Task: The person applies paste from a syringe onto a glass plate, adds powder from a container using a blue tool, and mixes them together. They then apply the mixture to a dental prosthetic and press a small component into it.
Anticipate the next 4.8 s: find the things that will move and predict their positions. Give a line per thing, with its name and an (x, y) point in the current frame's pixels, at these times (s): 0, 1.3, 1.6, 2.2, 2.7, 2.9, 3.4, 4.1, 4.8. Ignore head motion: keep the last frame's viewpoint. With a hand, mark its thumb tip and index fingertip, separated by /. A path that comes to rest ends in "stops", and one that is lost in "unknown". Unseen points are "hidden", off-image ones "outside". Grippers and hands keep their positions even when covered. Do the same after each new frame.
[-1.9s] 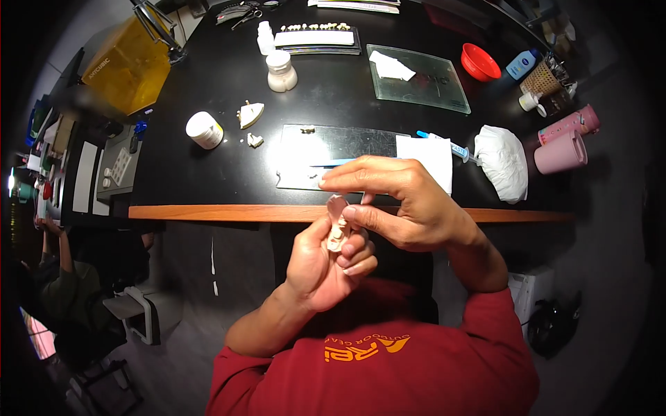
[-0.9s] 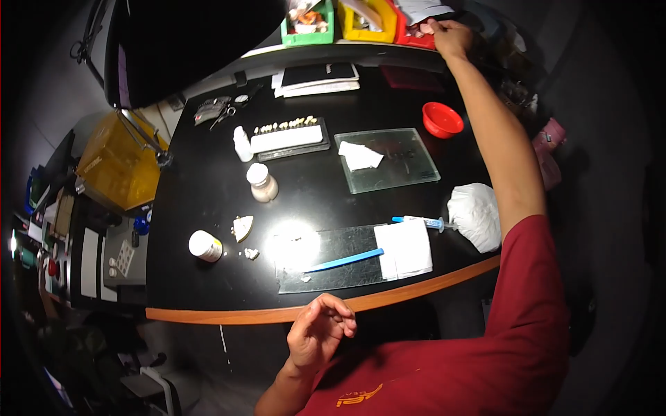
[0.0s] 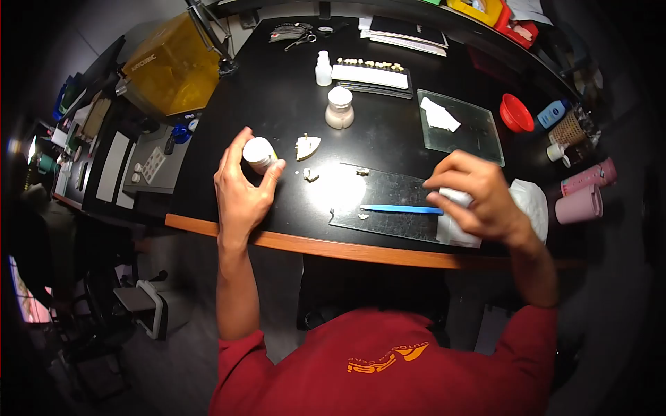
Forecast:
white flip-top powder jar: (260, 156) (317, 286) (330, 289) (363, 310) (372, 307) (371, 306) (376, 314) (301, 214) (297, 211)
small dental crown piece: (362, 172) (374, 155) stops
blue mixing spatula: (402, 209) (402, 209) (402, 209) (402, 209) (402, 209) (402, 209) (402, 209) (397, 210) (425, 172)
left hand: (274, 163)/(252, 133) (324, 299)/(323, 262) (347, 296)/(327, 255) (384, 307)/(371, 262) (391, 312)/(381, 250) (389, 311)/(380, 250) (387, 320)/(371, 277) (328, 218)/(277, 188) (384, 301)/(385, 280)
right hand: (437, 193)/(436, 184) (381, 154)/(380, 149) (359, 270)/(353, 254) (368, 307)/(364, 294) (370, 316)/(380, 290) (369, 314)/(378, 290) (394, 266)/(395, 268) (422, 210)/(429, 207) (444, 184)/(441, 185)

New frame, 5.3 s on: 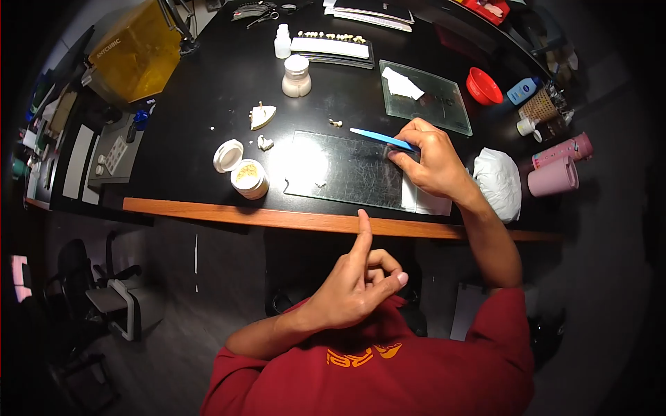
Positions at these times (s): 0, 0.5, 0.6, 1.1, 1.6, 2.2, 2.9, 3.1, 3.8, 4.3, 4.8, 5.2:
blue mixing spatula: (385, 138) (380, 135) (381, 135) (373, 128) (394, 134) (396, 140) (300, 178) (301, 173) (295, 164) (287, 151) (296, 156) (290, 153)
scratched clear glass mixing plate: (359, 172) (355, 171) (355, 171) (355, 165) (350, 179) (315, 229) (271, 245) stops
left hand: (397, 276)/(363, 206) (407, 274)/(362, 205) (408, 277)/(361, 206) (403, 274)/(354, 203) (359, 240)/(340, 190) (271, 245)/(294, 227) (209, 236)/(245, 234) (208, 231)/(244, 233) (208, 231)/(244, 232) (209, 234)/(244, 236) (206, 241)/(245, 237) (207, 242)/(246, 238)
right hand: (395, 156)/(395, 148) (393, 146)/(395, 147) (391, 145)/(395, 146) (380, 137)/(388, 148) (389, 154)/(389, 176) (392, 166)/(373, 147) (333, 166)/(285, 175) (338, 163)/(285, 171) (330, 153)/(282, 158) (314, 142)/(274, 146) (317, 148)/(284, 150) (308, 147)/(282, 150)

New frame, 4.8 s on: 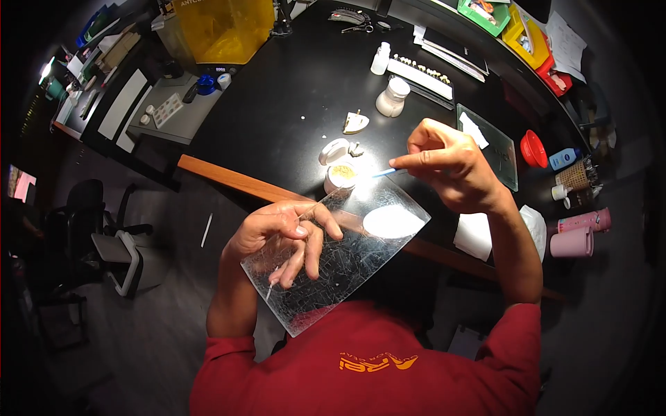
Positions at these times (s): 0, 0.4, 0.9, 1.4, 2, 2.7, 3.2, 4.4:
blue mixing spatula: (387, 172) (380, 167) (394, 168) (382, 162) (494, 153) (459, 234) (476, 209) (501, 198)
scratched clear glass mixing plate: (335, 249) (336, 249) (336, 251) (339, 255) (395, 263) (432, 225) (442, 213) (425, 206)
left hand: (292, 227)/(331, 233) (293, 228)/(333, 234) (294, 230)/(333, 235) (300, 234)/(337, 242) (373, 254)/(394, 251) (434, 260)/(431, 233) (436, 289)/(446, 252) (358, 249)/(352, 248)
right hand: (416, 171)/(395, 165) (405, 167)/(387, 163) (418, 170)/(400, 164) (408, 162)/(391, 157) (485, 170)/(487, 175) (430, 287)/(464, 241) (460, 265)/(468, 204) (483, 213)/(479, 203)

